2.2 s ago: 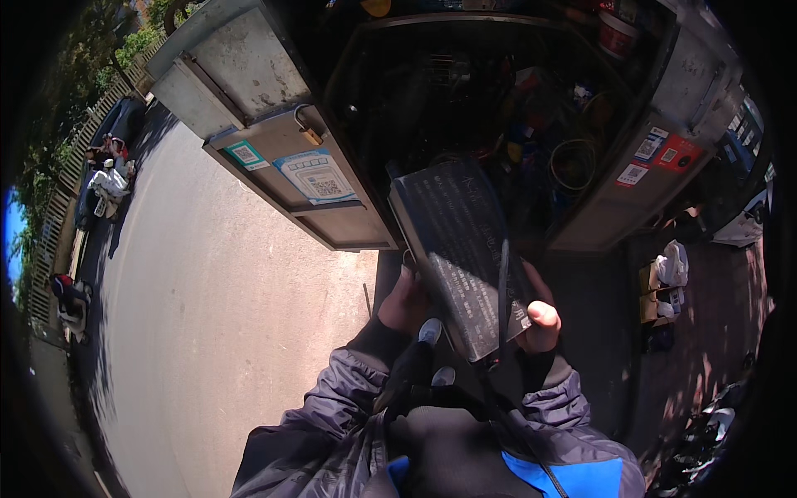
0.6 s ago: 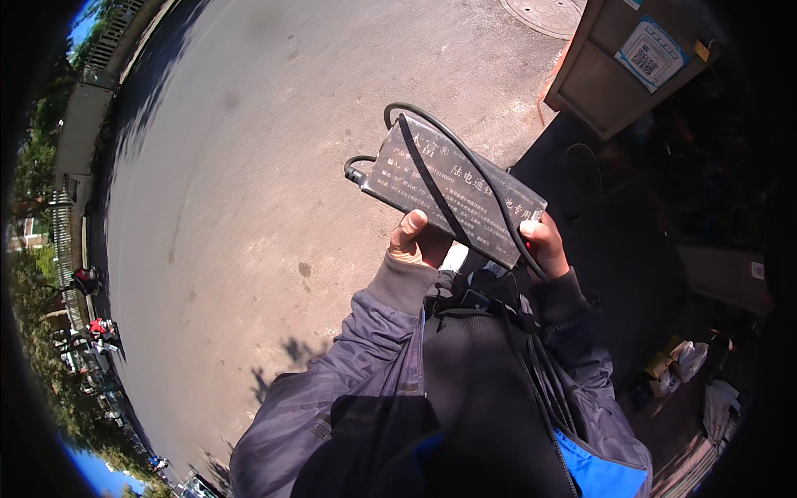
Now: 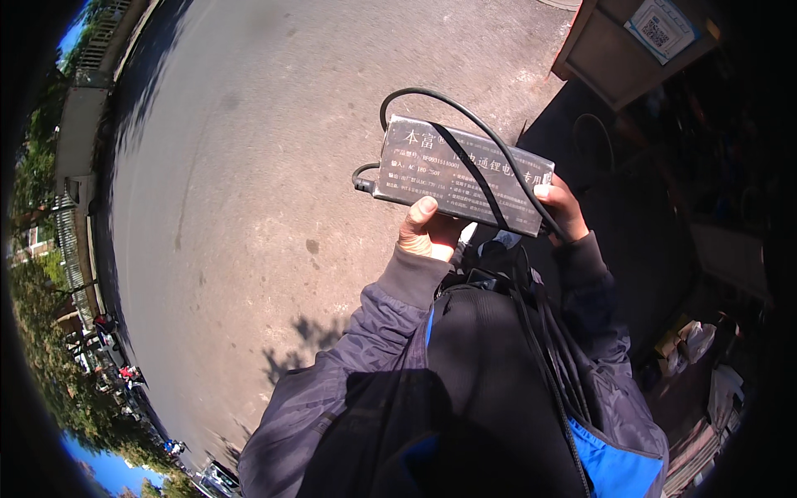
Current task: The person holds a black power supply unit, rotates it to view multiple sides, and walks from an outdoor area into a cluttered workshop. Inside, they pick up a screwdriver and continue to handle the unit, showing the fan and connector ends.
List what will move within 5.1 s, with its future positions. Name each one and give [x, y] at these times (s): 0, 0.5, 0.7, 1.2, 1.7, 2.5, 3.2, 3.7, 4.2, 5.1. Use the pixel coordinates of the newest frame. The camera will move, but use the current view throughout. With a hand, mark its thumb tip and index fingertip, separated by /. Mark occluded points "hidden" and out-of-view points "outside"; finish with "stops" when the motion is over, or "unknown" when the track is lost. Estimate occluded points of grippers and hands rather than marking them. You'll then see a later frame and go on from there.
black power supply unit with cables: [461, 174] [452, 173] [450, 172] [448, 186] [447, 186] [445, 198] [446, 205] [448, 209] [462, 206] [454, 205]
left hand: [430, 204]/[444, 164] [413, 190]/[431, 158] [405, 185]/[432, 159] [396, 183]/[439, 166] [401, 185]/[454, 172] [409, 189]/[461, 186] [425, 203]/[462, 205] [415, 202]/[466, 200] [440, 195]/[479, 197] [428, 197]/[474, 201]
right hand: [538, 186]/[516, 167] [579, 185]/[529, 162] [538, 189]/[525, 170] [529, 194]/[516, 178] [520, 191]/[508, 174] [509, 213]/[501, 182] [511, 213]/[503, 183] [511, 217]/[503, 189] [523, 221]/[517, 193] [516, 222]/[516, 186]

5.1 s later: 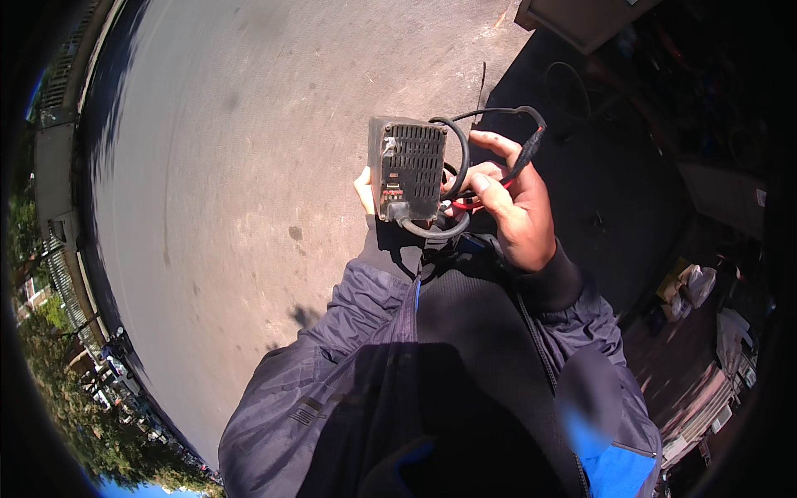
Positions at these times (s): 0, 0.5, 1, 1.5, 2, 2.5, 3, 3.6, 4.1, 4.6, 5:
black power supply unit with cables: [408, 168] [394, 165] [370, 131] [452, 126] [490, 150] [469, 128] [467, 116] [564, 100] [542, 104] [527, 113] [470, 96]
left hand: [381, 164]/[433, 161] [358, 162]/[405, 145] [338, 143]/[348, 116] [482, 197]/[437, 118] [488, 210]/[454, 122] [481, 196]/[445, 126] [447, 154]/[430, 114] [387, 132]/[390, 120] [412, 156]/[417, 147] [400, 137]/[383, 118] [421, 102]/[445, 100]
right hand: [478, 177]/[474, 137] [470, 186]/[463, 138] [485, 179]/[524, 110] [438, 193]/[498, 105] [549, 117]/[465, 109] [456, 168]/[478, 103] [475, 188]/[494, 103] [594, 124]/[567, 104] [587, 116]/[551, 95] [568, 111]/[525, 97] [478, 136]/[500, 96]

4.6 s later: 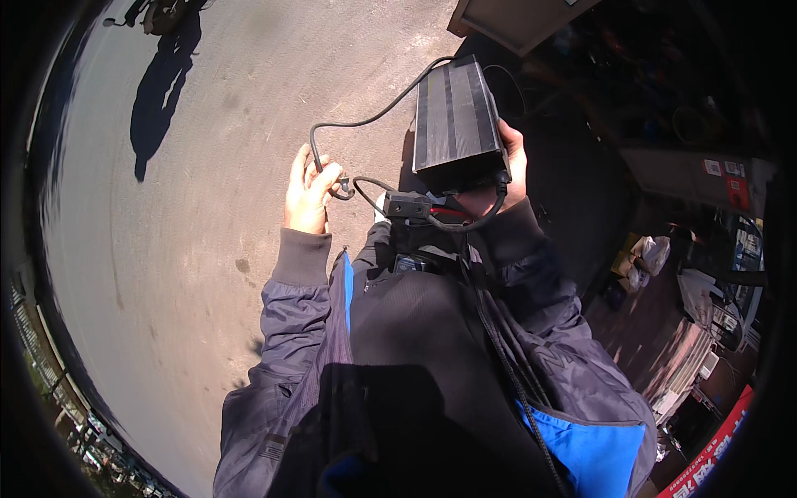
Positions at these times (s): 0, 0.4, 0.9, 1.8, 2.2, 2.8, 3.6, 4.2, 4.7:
black power supply unit with cables: [458, 126] [399, 117] [438, 125] [391, 164] [357, 172] [356, 178] [356, 173] [351, 170] [377, 170]
left hand: [332, 165]/[314, 145] [349, 129]/[374, 122] [392, 104]/[414, 97] [355, 156]/[397, 143] [322, 169]/[360, 150] [325, 171]/[361, 153] [322, 173]/[352, 154] [314, 176]/[344, 155] [337, 164]/[370, 148]
right hand: [500, 120]/[455, 110] [409, 158]/[429, 113] [484, 199]/[501, 119] [416, 184]/[411, 128] [378, 190]/[369, 137] [379, 194]/[373, 138] [381, 188]/[377, 134] [380, 185]/[376, 133] [414, 192]/[414, 141]

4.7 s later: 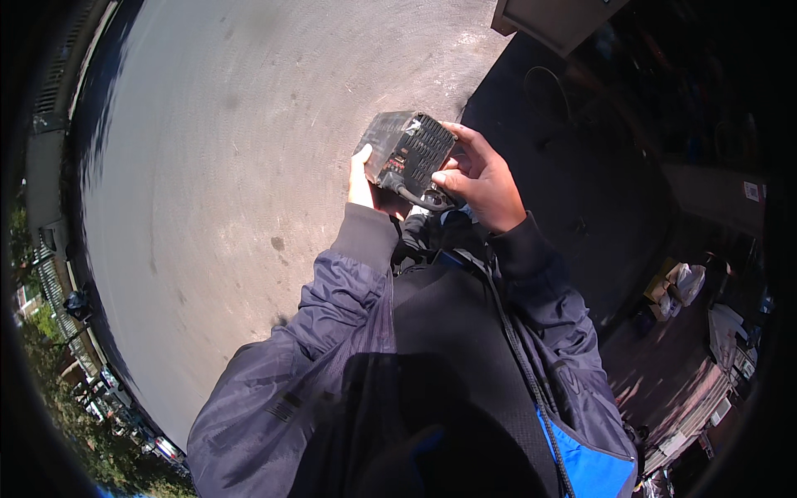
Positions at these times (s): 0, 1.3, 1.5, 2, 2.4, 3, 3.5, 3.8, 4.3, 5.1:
black power supply unit with cables: [406, 154] [550, 123] [583, 134] [600, 141] [611, 152] [597, 162] [596, 110] [599, 107] [591, 115] [590, 138]
left hand: [368, 145]/[403, 134] [548, 175]/[557, 119] [572, 180]/[586, 113] [585, 170]/[600, 131] [587, 172]/[607, 149] [577, 169]/[606, 134] [573, 119]/[590, 112] [576, 99]/[586, 105] [567, 78]/[587, 114] [567, 99]/[586, 137]
right hand: [438, 177]/[443, 128] [566, 208]/[561, 155] [575, 209]/[579, 156] [581, 208]/[596, 168] [592, 209]/[610, 171] [593, 193]/[608, 179] [619, 190]/[637, 174] [627, 177]/[644, 170] [617, 163]/[643, 151] [615, 178]/[640, 165]

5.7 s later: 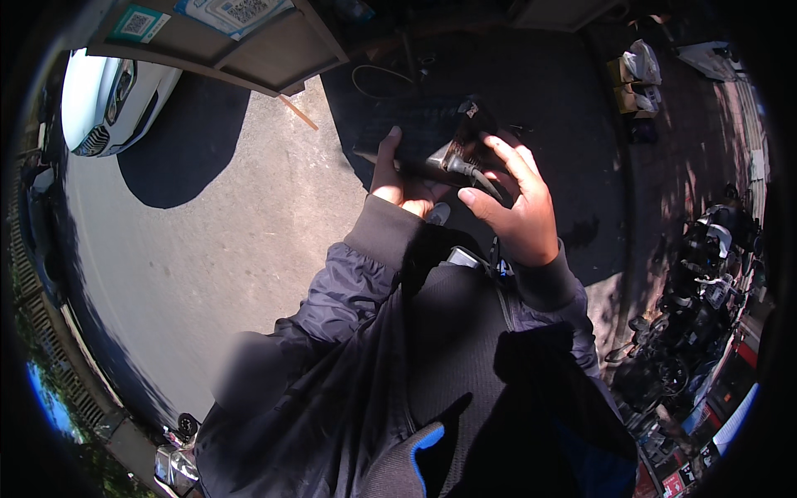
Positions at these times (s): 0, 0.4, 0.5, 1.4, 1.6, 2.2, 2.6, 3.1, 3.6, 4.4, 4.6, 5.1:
black power supply unit with cables: [427, 141] [498, 129] [527, 130] [613, 40] [600, 32] [569, 26] [565, 39] [553, 49] [549, 42] [565, 37] [568, 35] [577, 46]
left hand: [395, 126]/[434, 128] [464, 121]/[499, 135] [492, 121]/[524, 136] [609, 32]/[580, 46] [596, 21]/[567, 38] [557, 13]/[542, 41] [530, 27]/[545, 52] [521, 38]/[535, 58] [544, 35]/[533, 47] [579, 37]/[541, 23] [589, 48]/[551, 21] [602, 66]/[573, 30]
right hand: [466, 194]/[483, 144] [547, 168]/[551, 157] [572, 172]/[582, 140] [658, 71]/[639, 61] [650, 57]/[631, 52] [632, 53]/[609, 41] [617, 67]/[605, 41] [602, 71]/[592, 49] [608, 75]/[585, 55] [627, 74]/[587, 60] [626, 81]/[586, 64] [626, 86]/[581, 70]

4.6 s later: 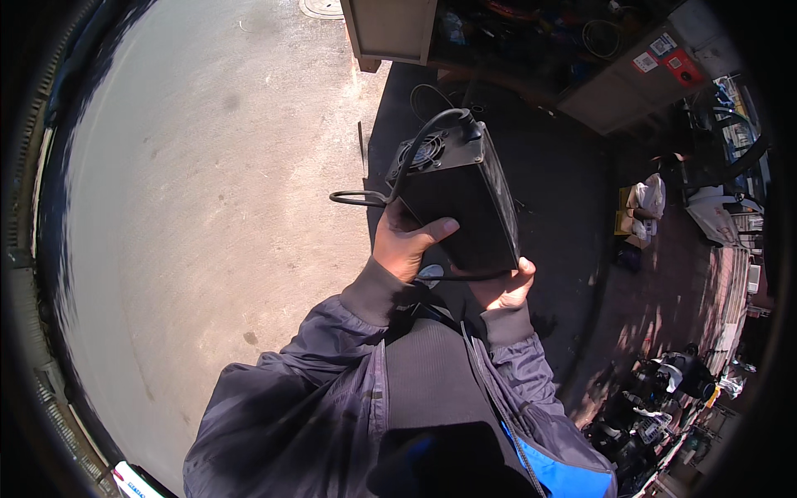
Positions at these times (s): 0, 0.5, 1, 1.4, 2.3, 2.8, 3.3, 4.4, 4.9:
black power supply unit with cables: [458, 197] [467, 210] [464, 217] [478, 237] [448, 221] [455, 226] [514, 241] [530, 268] [531, 224]
left hand: [454, 226]/[433, 182] [461, 250]/[451, 199] [462, 260]/[452, 204] [475, 274]/[452, 212] [430, 254]/[426, 214] [443, 262]/[442, 220] [489, 283]/[476, 211] [502, 283]/[509, 216] [508, 251]/[514, 222]
right hand: [525, 257]/[486, 225] [526, 261]/[483, 228] [530, 258]/[496, 227] [536, 256]/[509, 229] [529, 254]/[512, 223] [533, 263]/[513, 228] [535, 251]/[504, 225] [555, 272]/[532, 242] [568, 284]/[549, 250]

